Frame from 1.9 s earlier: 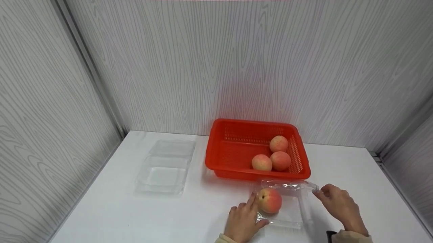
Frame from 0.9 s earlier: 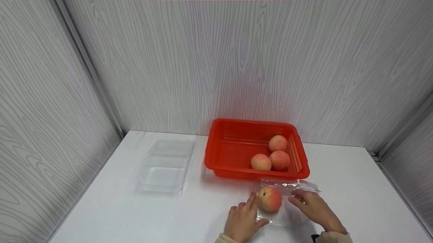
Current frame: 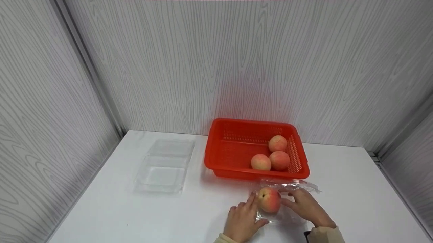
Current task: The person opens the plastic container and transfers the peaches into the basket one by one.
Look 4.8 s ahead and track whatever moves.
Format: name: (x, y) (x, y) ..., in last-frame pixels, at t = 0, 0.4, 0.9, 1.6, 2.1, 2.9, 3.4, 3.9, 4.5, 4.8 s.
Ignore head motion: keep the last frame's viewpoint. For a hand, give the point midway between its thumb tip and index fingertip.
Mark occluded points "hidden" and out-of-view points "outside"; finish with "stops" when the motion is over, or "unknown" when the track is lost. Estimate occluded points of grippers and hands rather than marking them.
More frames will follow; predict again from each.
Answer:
peach: (269, 200) (269, 200) (269, 200) (267, 202) (268, 201) (268, 204) (267, 203) (267, 202) (276, 202) (279, 202)
clear plastic clamshell container: (283, 200) (283, 199) (282, 199) (286, 193) (288, 193) (288, 194) (289, 194) (288, 193) (283, 189) (282, 189)
right hand: (273, 192) (270, 192) (266, 195) (257, 197) (259, 196) (257, 200) (254, 196) (254, 196) (265, 200) (268, 199)

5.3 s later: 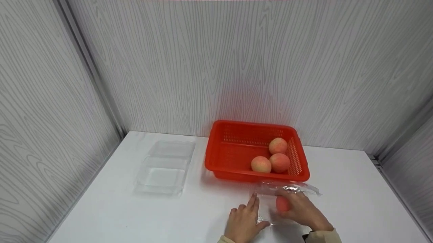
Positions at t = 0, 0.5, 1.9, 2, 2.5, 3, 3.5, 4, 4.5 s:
peach: (284, 204) (294, 205) (311, 211) (314, 211) (321, 209) (325, 200) (323, 185) (320, 177) (314, 169)
right hand: (271, 201) (283, 201) (299, 209) (301, 208) (309, 207) (313, 198) (312, 183) (310, 175) (303, 169)

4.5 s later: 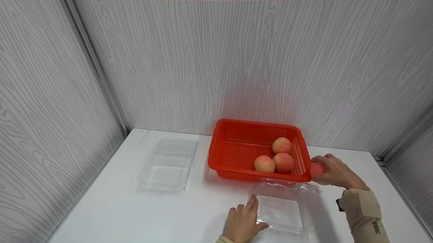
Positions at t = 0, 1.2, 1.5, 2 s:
peach: (319, 169) (311, 159) (305, 155) (300, 151)
right hand: (307, 169) (299, 158) (295, 154) (292, 149)

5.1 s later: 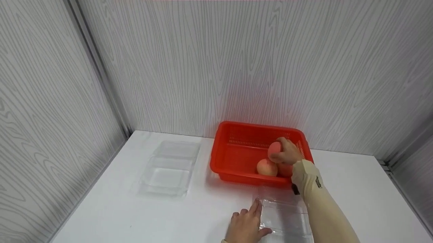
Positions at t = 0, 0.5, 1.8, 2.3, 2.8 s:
peach: (276, 151) (275, 150) (241, 155) stops
right hand: (270, 145) (270, 145) (273, 145) (278, 142) (285, 140)

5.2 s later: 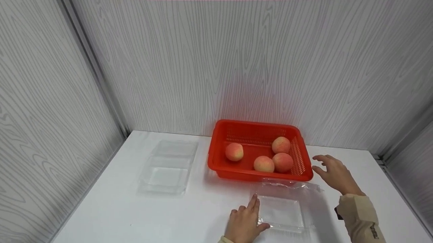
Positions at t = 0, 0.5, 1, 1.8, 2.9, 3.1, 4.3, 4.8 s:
clear plastic clamshell container: (283, 202) (282, 202) (282, 202) (285, 202) (293, 203) (293, 203) (325, 204) (339, 194)
left hand: (262, 209) (262, 209) (262, 209) (263, 209) (243, 185) (236, 180) (226, 171) (225, 171)
right hand: (310, 161) (308, 170) (313, 177) (305, 198) (316, 199) (316, 199) (347, 204) (369, 202)

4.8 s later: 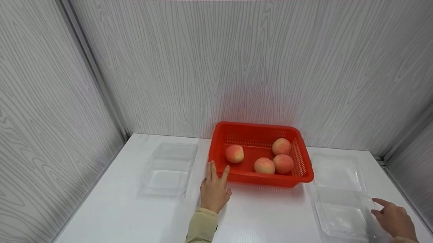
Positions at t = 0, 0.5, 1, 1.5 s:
clear plastic clamshell container: (340, 196) (342, 195) (337, 190) (342, 183)
right hand: (371, 203) (343, 209) (351, 219) (362, 208)

